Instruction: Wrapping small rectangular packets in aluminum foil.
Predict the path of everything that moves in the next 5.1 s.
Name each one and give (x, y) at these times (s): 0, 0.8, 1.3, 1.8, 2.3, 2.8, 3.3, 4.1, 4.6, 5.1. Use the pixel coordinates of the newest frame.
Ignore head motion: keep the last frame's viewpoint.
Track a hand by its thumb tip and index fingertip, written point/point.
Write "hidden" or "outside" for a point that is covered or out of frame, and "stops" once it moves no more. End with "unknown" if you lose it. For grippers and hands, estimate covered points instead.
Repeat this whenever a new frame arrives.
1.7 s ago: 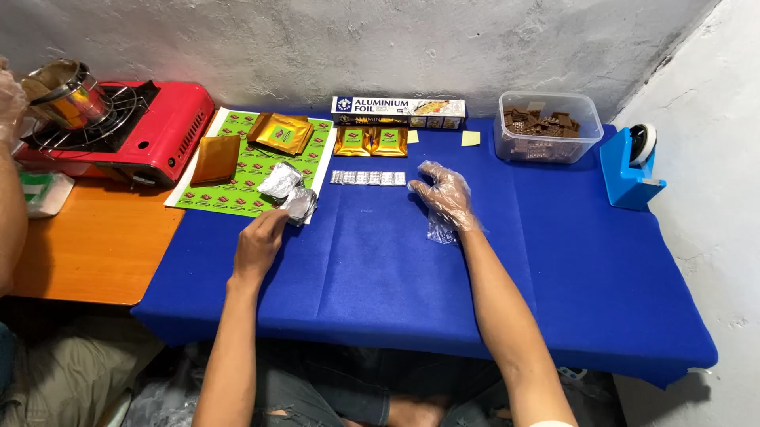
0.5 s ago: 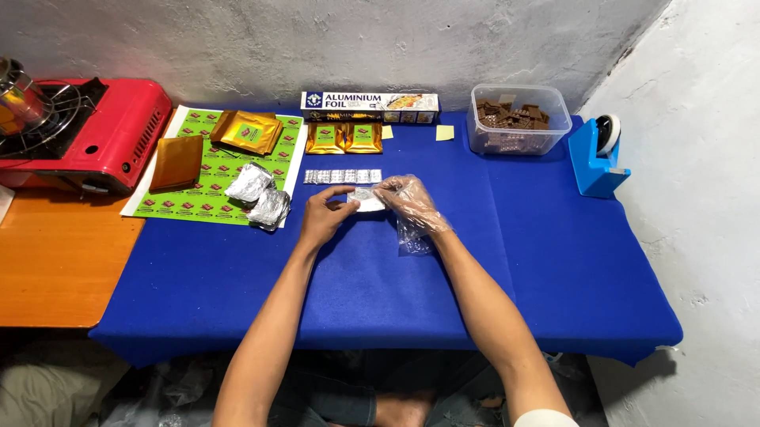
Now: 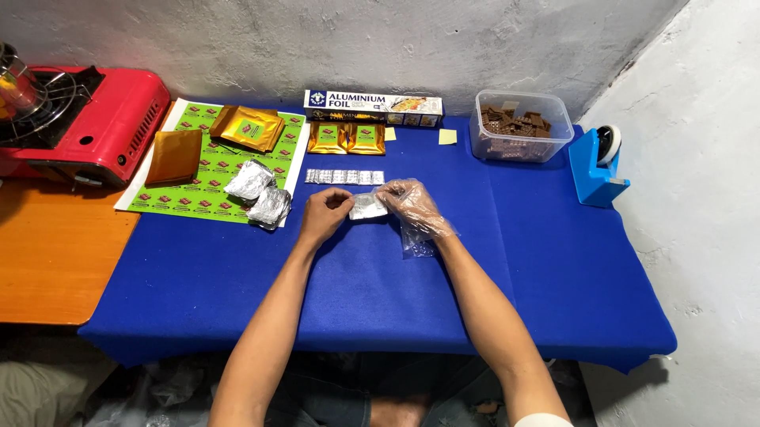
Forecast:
small aluminum foil sheet: (367, 206) (366, 207) (366, 208) (363, 211) (363, 208) (363, 203) (367, 208) (367, 209) (368, 221) (369, 222)
left hand: (353, 201)/(353, 196) (352, 201)/(353, 197) (351, 202)/(350, 195) (348, 200)/(350, 198) (347, 196)/(348, 199) (345, 195)/(347, 195) (360, 204)/(356, 196) (358, 208)/(358, 207) (362, 216)/(363, 214) (362, 217)/(363, 215)
right hand: (380, 196)/(374, 193) (377, 197)/(374, 195) (379, 199)/(375, 197) (374, 201)/(371, 200) (376, 199)/(374, 196) (376, 198)/(376, 193) (379, 199)/(376, 195) (378, 198)/(374, 192) (372, 205)/(369, 204) (368, 208)/(367, 205)

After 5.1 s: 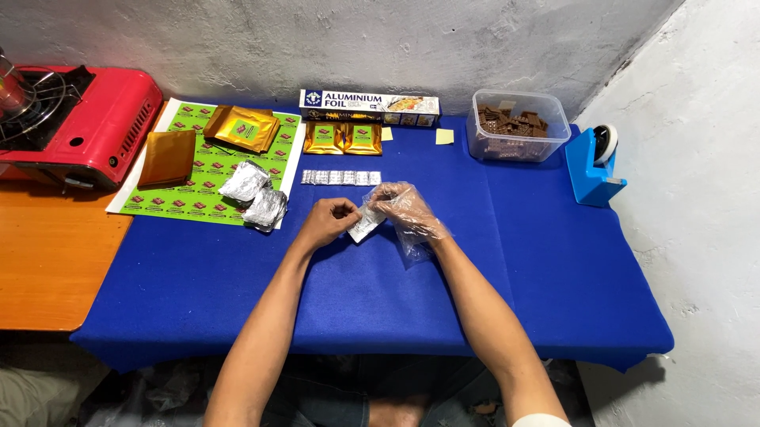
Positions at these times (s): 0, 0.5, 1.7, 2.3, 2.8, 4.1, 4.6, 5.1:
small aluminum foil sheet: (366, 222) (366, 219) (367, 221) (367, 223) (366, 222) (360, 206) stops
left hand: (359, 217)/(359, 215) (357, 217)/(359, 217) (358, 219)/(358, 218) (358, 219)/(358, 218) (357, 218)/(359, 216) (355, 204)/(354, 202) (353, 204)/(343, 194) (357, 210)/(358, 190)
right hand: (365, 208)/(364, 205) (376, 198)/(374, 202) (368, 207)/(364, 202) (365, 207)/(362, 203) (364, 209)/(361, 202) (368, 201)/(371, 203) (369, 195)/(368, 202) (371, 187)/(369, 194)

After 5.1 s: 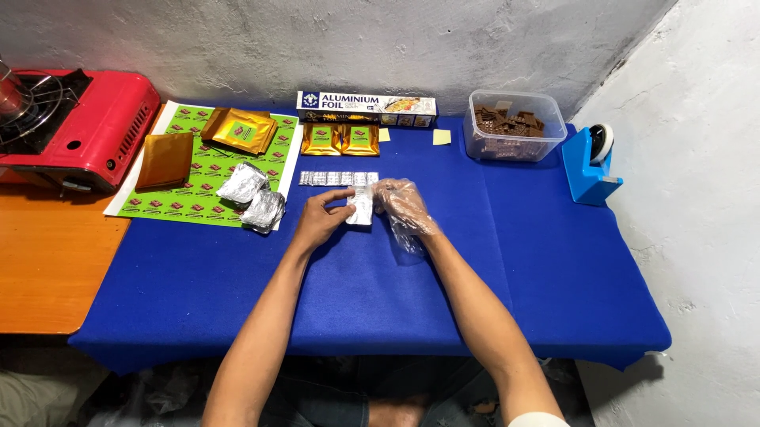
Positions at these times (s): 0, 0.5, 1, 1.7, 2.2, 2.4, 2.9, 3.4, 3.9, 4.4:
right hand: (369, 187)/(367, 195) (365, 198)/(367, 205) (363, 206)/(366, 213) (367, 201)/(367, 207) (368, 202)/(367, 212) (368, 200)/(369, 210) (405, 171)/(402, 173) (496, 123)/(497, 123) (488, 139)/(501, 134) (499, 138)/(511, 131)

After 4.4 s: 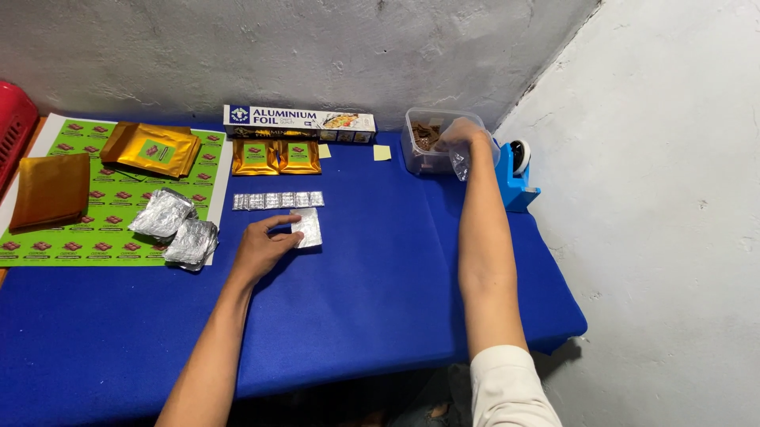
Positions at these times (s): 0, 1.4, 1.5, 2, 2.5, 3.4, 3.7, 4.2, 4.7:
left hand: (301, 239)/(300, 217) (299, 232)/(292, 207) (296, 232)/(290, 209) (296, 231)/(281, 203) (296, 229)/(281, 206) (298, 230)/(295, 219) stops
right hand: (438, 153)/(447, 146) (307, 221)/(310, 219) (310, 225)/(312, 222) (304, 224)/(313, 208) (306, 225)/(311, 208) (303, 226)/(306, 220) (306, 225)/(307, 223) (305, 226)/(310, 229) (307, 225)/(310, 229)

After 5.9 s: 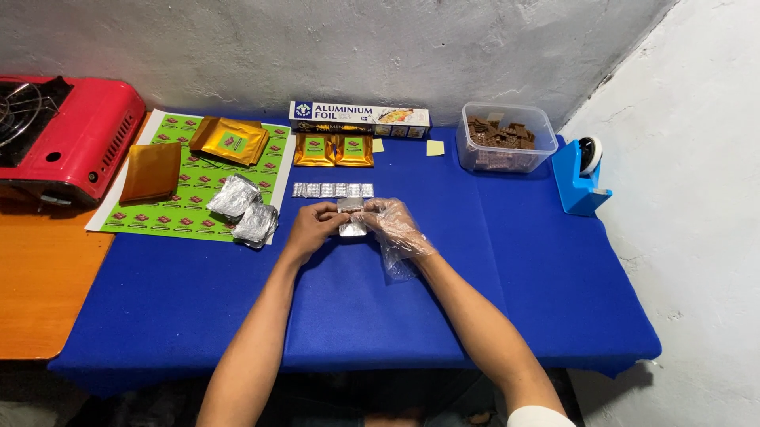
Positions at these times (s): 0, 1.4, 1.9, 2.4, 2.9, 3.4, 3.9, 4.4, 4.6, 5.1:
left hand: (348, 217)/(345, 211) (346, 215)/(344, 213) (347, 215)/(346, 209) (345, 214)/(344, 205) (342, 216)/(343, 206) (346, 216)/(348, 206) (351, 222)/(353, 212) (348, 227)/(343, 197) (346, 220)/(339, 194) (345, 214)/(337, 190)

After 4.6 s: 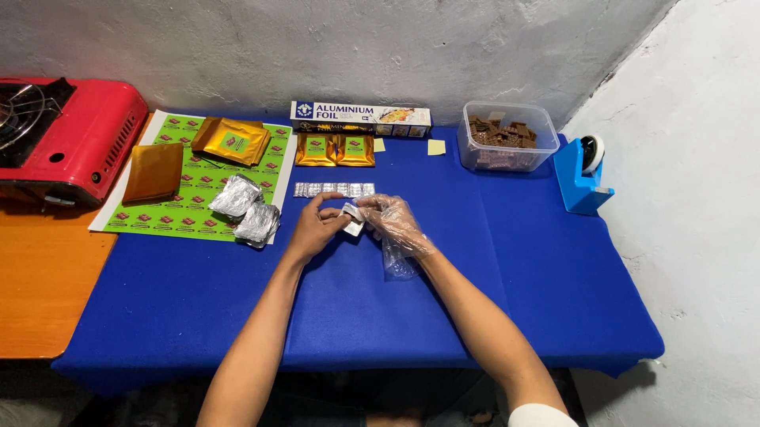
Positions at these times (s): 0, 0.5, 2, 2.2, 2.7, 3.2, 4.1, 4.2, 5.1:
right hand: (358, 210)/(358, 204) (354, 213)/(354, 206) (355, 214)/(355, 212) (353, 214)/(354, 212) (354, 221)/(353, 216) (354, 223)/(354, 209) (340, 223)/(343, 225) (346, 225)/(347, 228) (347, 216)/(351, 208)

